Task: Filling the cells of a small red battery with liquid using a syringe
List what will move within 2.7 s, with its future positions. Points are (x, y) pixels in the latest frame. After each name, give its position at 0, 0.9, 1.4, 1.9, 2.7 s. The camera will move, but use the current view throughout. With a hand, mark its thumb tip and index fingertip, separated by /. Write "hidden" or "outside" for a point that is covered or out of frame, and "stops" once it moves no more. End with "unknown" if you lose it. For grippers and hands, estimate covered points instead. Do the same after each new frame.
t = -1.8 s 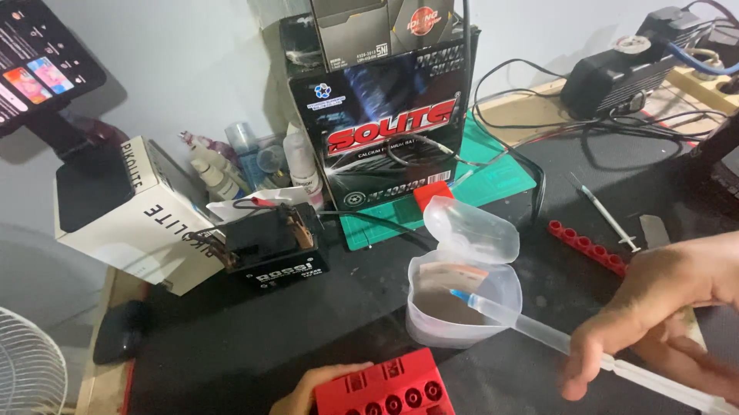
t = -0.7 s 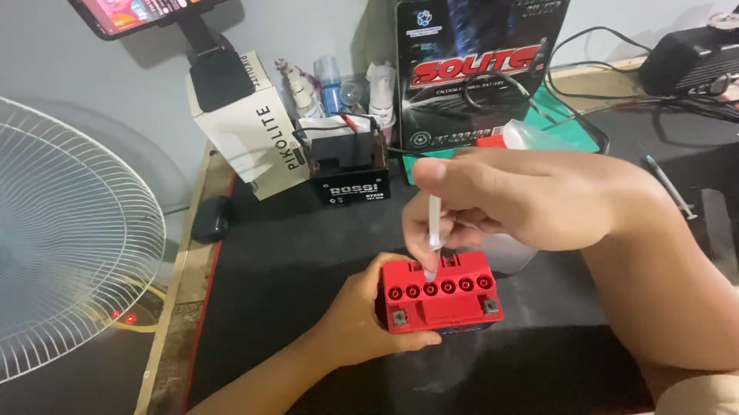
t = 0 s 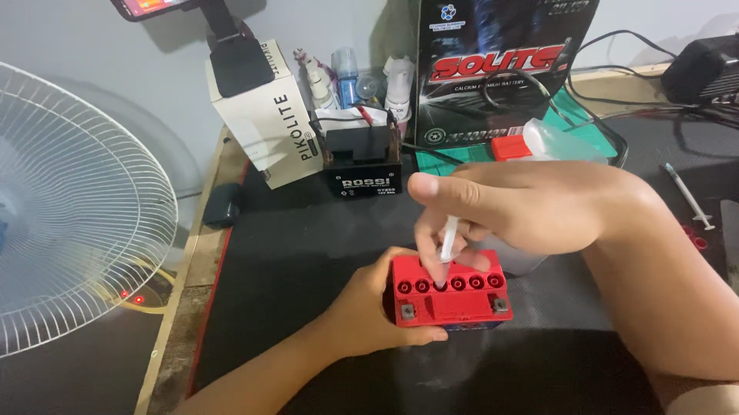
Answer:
large clear syringe with blue needle hub: (449, 239) (452, 244) (461, 247) (452, 249) (443, 261)
right hand: (412, 184)/(443, 283) (411, 191)/(446, 282) (411, 203)/(448, 287) (410, 208)/(446, 286) (398, 228)/(454, 285)

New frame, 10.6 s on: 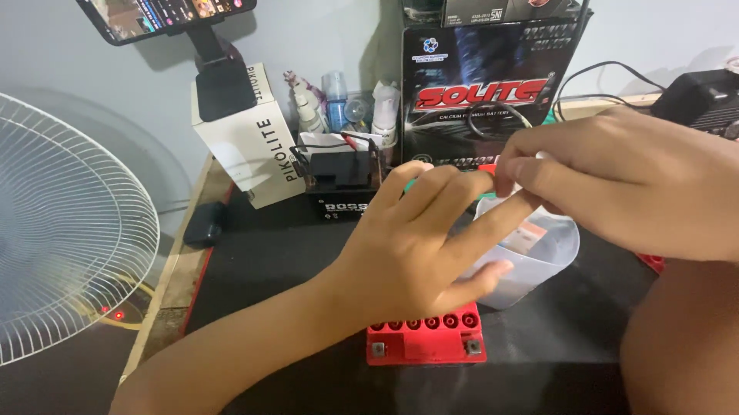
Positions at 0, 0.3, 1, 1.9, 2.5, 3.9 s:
large clear syringe with blue needle hub: (536, 173) (539, 168) (518, 206) (517, 217) (513, 214) (519, 209)
left hand: (507, 254)/(526, 197) (516, 274)/(532, 198) (518, 301)/(517, 227) (526, 306)/(526, 240) (517, 302)/(525, 237) (517, 294)/(527, 233)
right hand: (520, 160)/(527, 203) (533, 161)/(522, 198) (503, 205)/(543, 214) (523, 197)/(542, 207) (528, 192)/(528, 194) (518, 188)/(504, 180)

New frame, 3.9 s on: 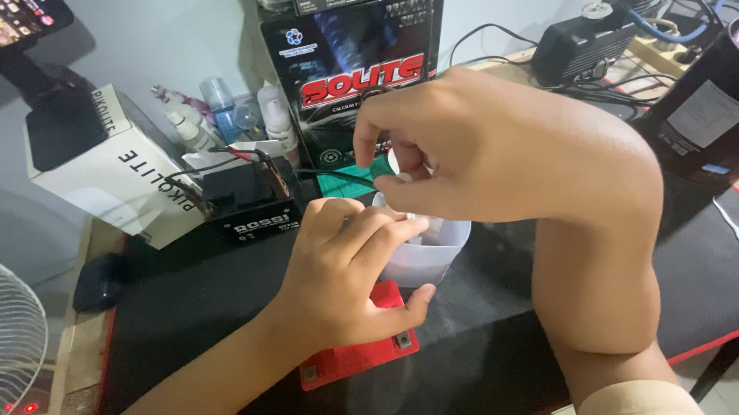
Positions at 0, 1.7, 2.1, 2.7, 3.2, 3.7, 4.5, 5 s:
large clear syringe with blue needle hub: (409, 202) hidden (430, 174) (283, 306) (296, 317) (286, 335) (292, 341) (281, 347)
left hand: (429, 284)/(423, 223) outside/(317, 297) (340, 404)/(321, 305) (343, 399)/(323, 306) (344, 410)/(324, 315) (341, 412)/(326, 313) stops

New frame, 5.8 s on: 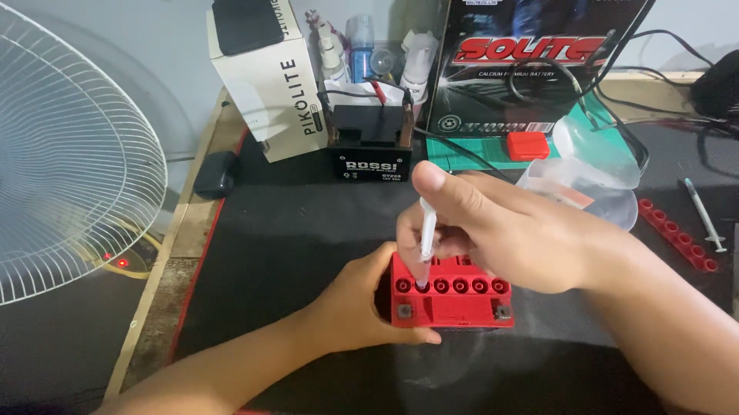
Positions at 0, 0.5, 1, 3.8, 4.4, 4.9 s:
left hand: (432, 343)/(419, 265) (434, 342)/(421, 270) (419, 285)/(403, 202) unknown
right hand: (419, 170)/(430, 283) (420, 186)/(434, 286) (424, 204)/(423, 287) (419, 218)/(431, 278) (417, 219)/(428, 280) (422, 218)/(413, 282)

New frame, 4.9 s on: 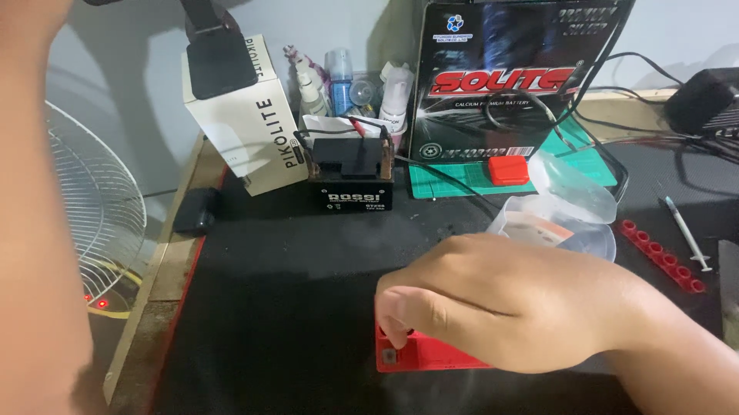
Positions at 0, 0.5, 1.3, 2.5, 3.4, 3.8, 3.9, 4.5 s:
large clear syringe with blue needle hub: hidden hidden hidden (458, 297) (631, 144) (634, 179) (620, 183) (550, 190)
right hand: (391, 295)/(389, 353) (401, 312)/(420, 356) (422, 350)/(417, 377) (461, 314)/(464, 317) (663, 99)/(622, 125) (624, 156)/(583, 165) (611, 166)/(566, 159) (579, 200)/(558, 185)

